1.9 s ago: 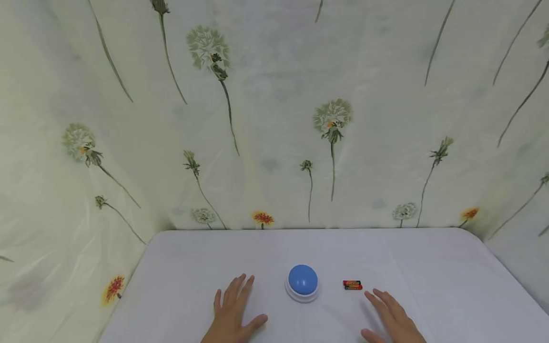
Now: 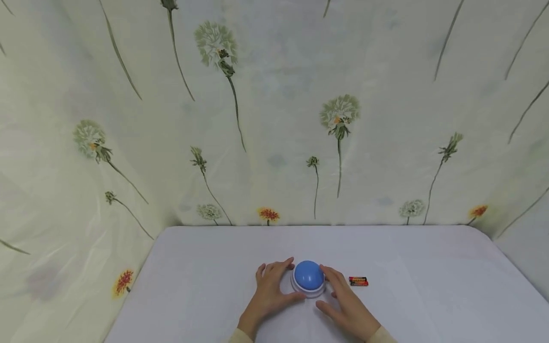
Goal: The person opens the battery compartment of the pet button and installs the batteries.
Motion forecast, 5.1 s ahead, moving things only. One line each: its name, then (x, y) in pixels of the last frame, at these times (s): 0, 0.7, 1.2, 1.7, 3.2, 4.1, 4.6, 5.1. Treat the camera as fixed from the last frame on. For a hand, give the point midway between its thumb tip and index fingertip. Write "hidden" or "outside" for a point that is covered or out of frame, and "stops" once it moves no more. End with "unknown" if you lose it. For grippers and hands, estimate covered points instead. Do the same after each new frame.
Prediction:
right hand: (327, 279) (322, 275) (322, 273) (325, 269) stops

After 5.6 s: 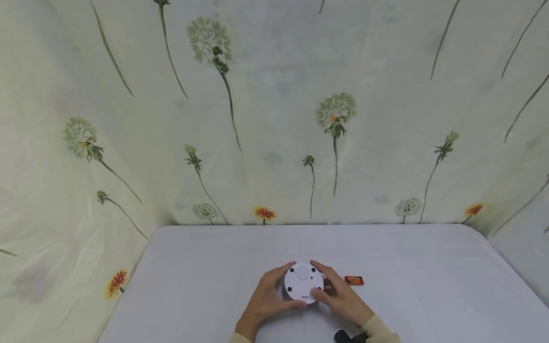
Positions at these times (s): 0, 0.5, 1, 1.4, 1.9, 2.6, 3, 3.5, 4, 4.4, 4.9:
right hand: (320, 271) (320, 279) (319, 279) (317, 284) (312, 289) stops

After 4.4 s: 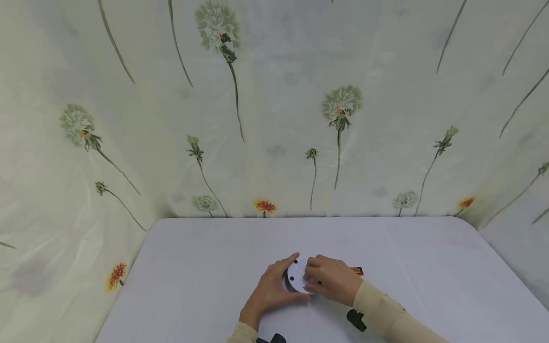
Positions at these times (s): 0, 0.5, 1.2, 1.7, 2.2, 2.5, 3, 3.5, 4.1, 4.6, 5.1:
white battery cover: (303, 283) (301, 283) (300, 282) (301, 281) (302, 280) (302, 280) (300, 280) (301, 282) (307, 284) (315, 290) (320, 292)
right hand: (315, 281) (315, 279) (315, 279) (314, 282) (313, 282) (313, 280) (313, 278) (313, 282) (320, 287) (329, 289) (334, 293)

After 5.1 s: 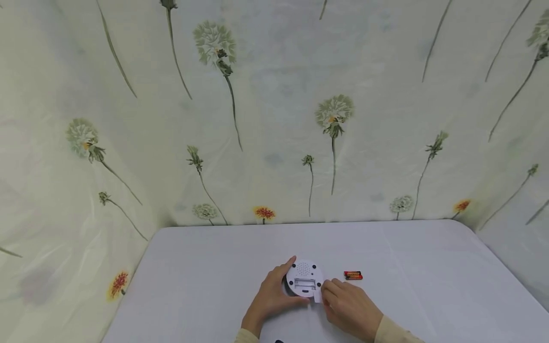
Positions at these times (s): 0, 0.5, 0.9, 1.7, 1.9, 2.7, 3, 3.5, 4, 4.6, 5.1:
white battery cover: (319, 296) (323, 301) (326, 307) (334, 314) (334, 314) (339, 317) stops
right hand: (332, 297) (336, 304) (341, 308) (346, 317) (346, 316) (359, 277) (359, 278) (359, 278) (359, 279) (359, 282) (349, 278)

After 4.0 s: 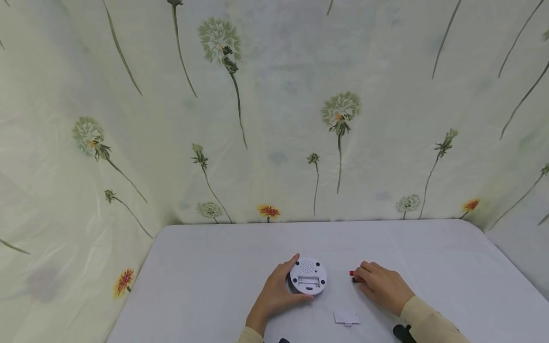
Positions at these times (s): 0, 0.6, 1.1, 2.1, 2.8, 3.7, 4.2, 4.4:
red and black battery: (359, 280) (362, 284) (352, 282) (317, 281) (312, 283) stops
right hand: (365, 279) (365, 282) (354, 278) (320, 276) (314, 280) stops

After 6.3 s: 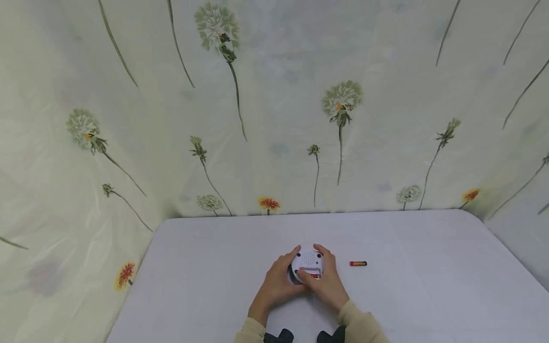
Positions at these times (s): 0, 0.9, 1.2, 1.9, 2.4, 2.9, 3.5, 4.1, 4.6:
right hand: (315, 254) (317, 256) (318, 256) (317, 256) (317, 256) (319, 256) (371, 254) (366, 259) (364, 260)

